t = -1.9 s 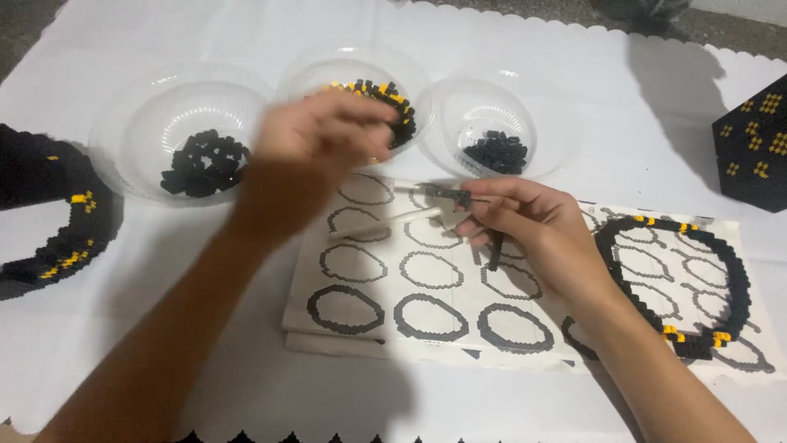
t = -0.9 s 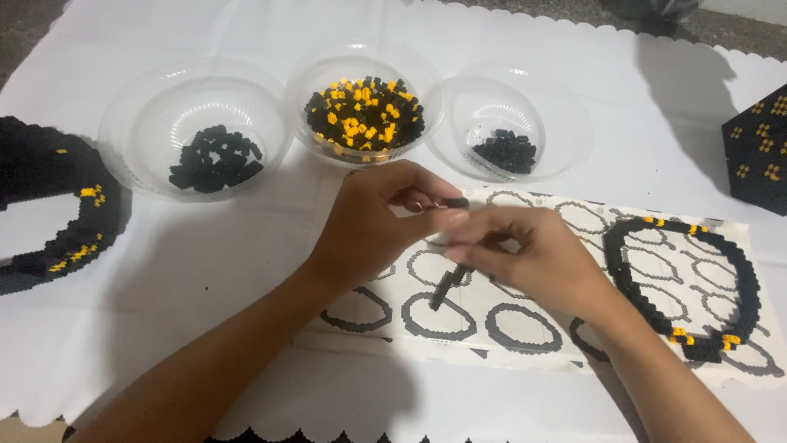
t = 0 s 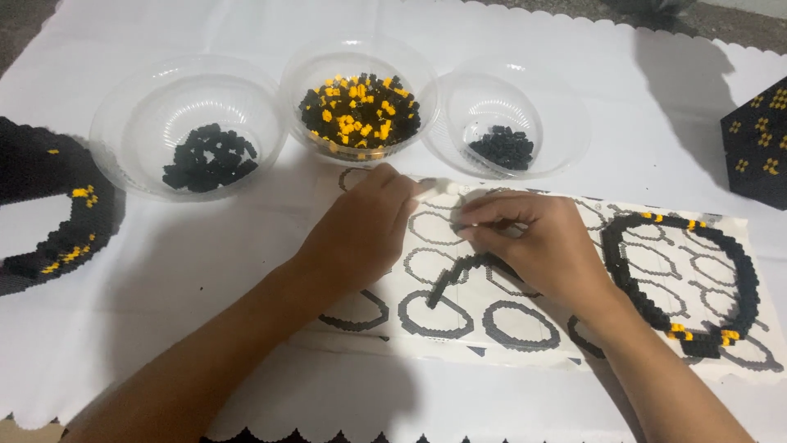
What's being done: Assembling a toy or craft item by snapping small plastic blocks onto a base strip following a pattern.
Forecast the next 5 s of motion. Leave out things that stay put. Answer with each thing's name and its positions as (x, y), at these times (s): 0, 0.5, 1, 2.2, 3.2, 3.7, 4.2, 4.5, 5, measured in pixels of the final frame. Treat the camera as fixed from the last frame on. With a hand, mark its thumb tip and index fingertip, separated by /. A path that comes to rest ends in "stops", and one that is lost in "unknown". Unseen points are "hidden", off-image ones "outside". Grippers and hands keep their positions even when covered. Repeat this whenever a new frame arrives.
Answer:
small white mallet: (440, 194) (439, 186) (439, 192) (444, 192) (441, 204) (441, 195) (314, 215) stops
small black block piece: (457, 226) (458, 222) (444, 221) (438, 219) (438, 219) (438, 219) (444, 210) stops
left hand: (412, 210)/(410, 201) (419, 190)/(421, 185) (420, 196)/(419, 185) (421, 206)/(426, 204) (420, 220)/(421, 217) (418, 203)/(417, 212) (428, 208)/(433, 199) (447, 213)/(452, 203) (451, 214)/(454, 198)
right hand: (464, 236)/(455, 219) (475, 226)/(464, 208) (462, 227)/(455, 202) (457, 230)/(455, 198) (456, 230)/(454, 197) (455, 230)/(453, 197) (459, 223)/(465, 180) (461, 220)/(477, 183) (472, 222)/(482, 182)

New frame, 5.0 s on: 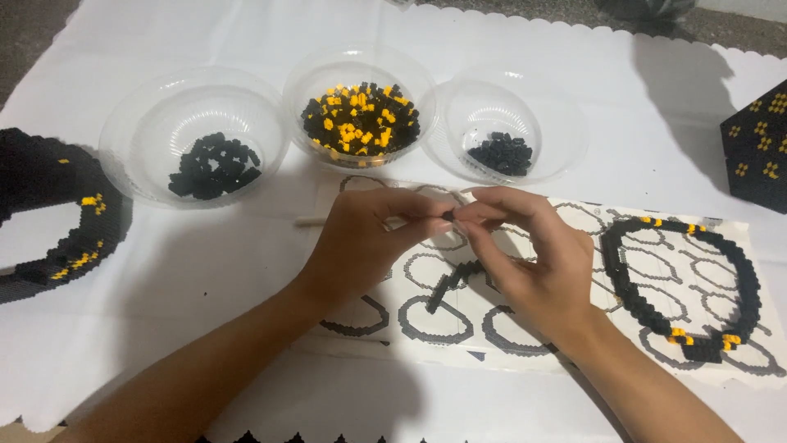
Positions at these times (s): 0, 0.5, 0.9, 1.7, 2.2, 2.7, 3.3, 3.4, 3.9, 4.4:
small black block piece: (448, 215) (448, 216) (450, 215) (452, 216) (456, 220) (454, 211) (451, 215) (452, 215) (458, 223) (445, 198)
left hand: (448, 220)/(452, 205) (445, 224)/(450, 206) (445, 221)/(455, 210) (447, 224)/(452, 215) (452, 229)/(457, 222) (447, 215)/(452, 210) (447, 220)/(444, 220) (447, 221)/(448, 221) (449, 227)/(451, 229) (438, 207)/(444, 194)
right hand: (470, 228)/(478, 190) (469, 226)/(486, 192) (476, 227)/(494, 182) (475, 230)/(496, 187) (468, 238)/(488, 206) (479, 210)/(496, 193) (475, 222)/(490, 194) (474, 225)/(493, 198) (468, 235)/(504, 214) (481, 197)/(486, 195)

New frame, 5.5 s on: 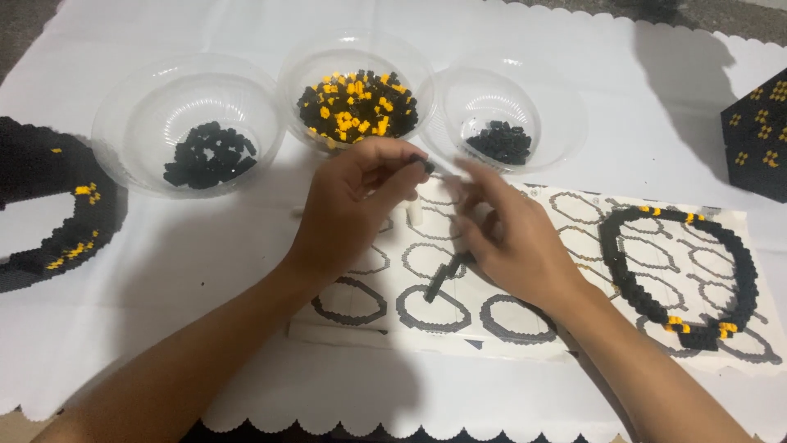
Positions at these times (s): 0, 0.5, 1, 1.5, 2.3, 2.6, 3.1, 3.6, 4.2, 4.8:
curved strip of black blocks: (460, 258) (460, 258) (460, 258) (460, 258) (486, 266) (492, 257) (498, 249) stops
small black block piece: (423, 164) (422, 160) (423, 162) (423, 161) (383, 148) (391, 160) (404, 178) (413, 180) (410, 177) (401, 155)
left hand: (418, 173)/(423, 160) (417, 168)/(420, 157) (419, 168)/(422, 161) (419, 168)/(423, 159) (380, 154)/(392, 151) (397, 194)/(401, 181) (403, 176)/(413, 162) (407, 183)/(418, 167) (401, 173)/(412, 163) (389, 144)/(393, 146)
right hand: (465, 224)/(452, 166) (474, 218)/(456, 161) (472, 224)/(450, 158) (473, 219)/(455, 149) (445, 249)/(436, 240) (456, 231)/(447, 218) (462, 228)/(458, 200) (456, 235)/(458, 189) stops

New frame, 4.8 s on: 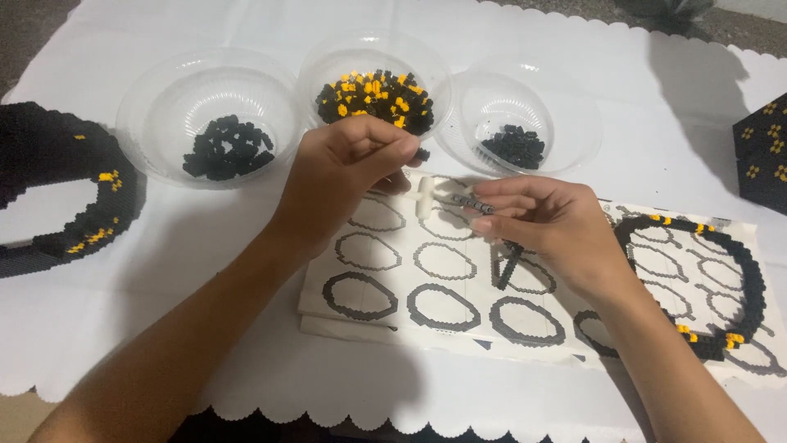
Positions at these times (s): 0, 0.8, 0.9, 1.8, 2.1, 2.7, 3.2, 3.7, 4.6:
curved strip of black blocks: (513, 247) (519, 246) (519, 246) (514, 250) (516, 250) (505, 232) (508, 233) (518, 246) (515, 246)
left hand: (409, 143)/(413, 145) (411, 158)/(415, 145) (414, 161)/(418, 146) (421, 166)/(425, 153) (413, 162)/(420, 149) (412, 161)/(418, 149) (413, 160)/(419, 149) (413, 163)/(420, 149) (419, 166)/(424, 155)
right hand: (472, 230)/(473, 192) (475, 227)/(477, 193) (474, 225)/(474, 190) (468, 238)/(468, 188) (466, 236)/(465, 188) (481, 205)/(469, 186) (485, 208)/(473, 189) (478, 215)/(478, 205) (478, 222)/(472, 208)

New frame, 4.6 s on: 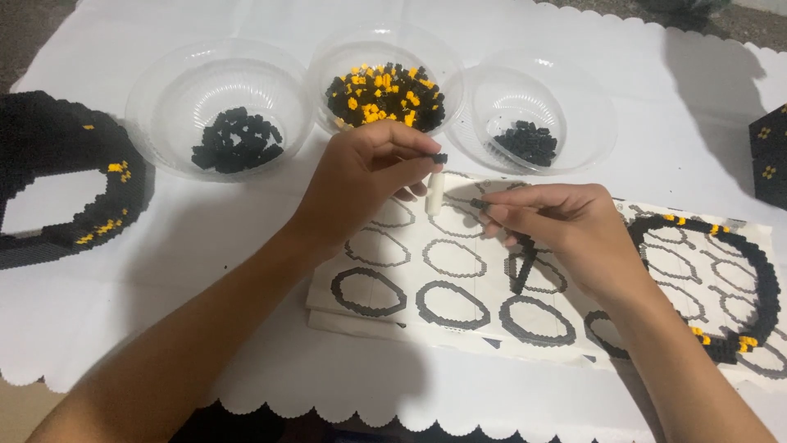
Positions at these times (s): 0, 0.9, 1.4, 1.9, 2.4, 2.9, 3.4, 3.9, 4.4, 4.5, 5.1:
curved strip of black blocks: (526, 244) (525, 244) (526, 242) (527, 244) (530, 247) (526, 247) (531, 249) (533, 248) (539, 249) stops
small black block piece: (438, 158) (437, 161) (295, 98) hidden hidden hidden hidden hidden hidden hidden hidden
tiny black block: hidden hidden hidden hidden hidden (436, 81) (477, 188) (473, 186) (477, 189) (477, 190) (477, 196)
left hand: (432, 161)/(436, 150) (428, 160)/(437, 154) (296, 24)/(309, 55) (394, 95)/(398, 100) (366, 90)/(385, 94) (430, 78)/(425, 93) (467, 186)/(477, 188) (465, 194)/(470, 185) (466, 191)/(475, 187) (466, 192)/(474, 192) (467, 195)/(478, 192)
right hand: (490, 219)/(484, 205) (494, 215)/(483, 199) (498, 211)/(480, 197) (496, 213)/(481, 201) (498, 213)/(480, 200) (496, 210)/(477, 195) (497, 213)/(484, 196) (499, 211)/(492, 190) stops

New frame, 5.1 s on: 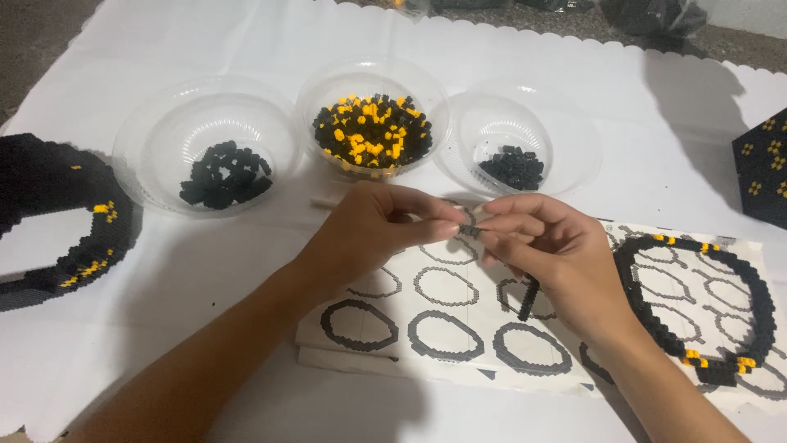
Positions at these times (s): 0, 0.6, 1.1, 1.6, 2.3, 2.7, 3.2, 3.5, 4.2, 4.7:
left hand: (455, 227)/(466, 223) (453, 230)/(464, 225) (452, 232)/(448, 237) (454, 237)/(461, 230) (451, 241)/(451, 227) (449, 233)/(458, 214) (401, 228)/(432, 190) (420, 184)/(437, 186) (437, 194)/(440, 215) (445, 224)/(455, 198)
right hand: (485, 242)/(481, 216) (488, 246)/(482, 218) (487, 247)/(480, 220) (484, 250)/(479, 221) (485, 251)/(480, 222) (484, 247)/(480, 221) (495, 229)/(480, 213) (486, 234)/(469, 220) (482, 245)/(466, 234) (487, 242)/(469, 222)

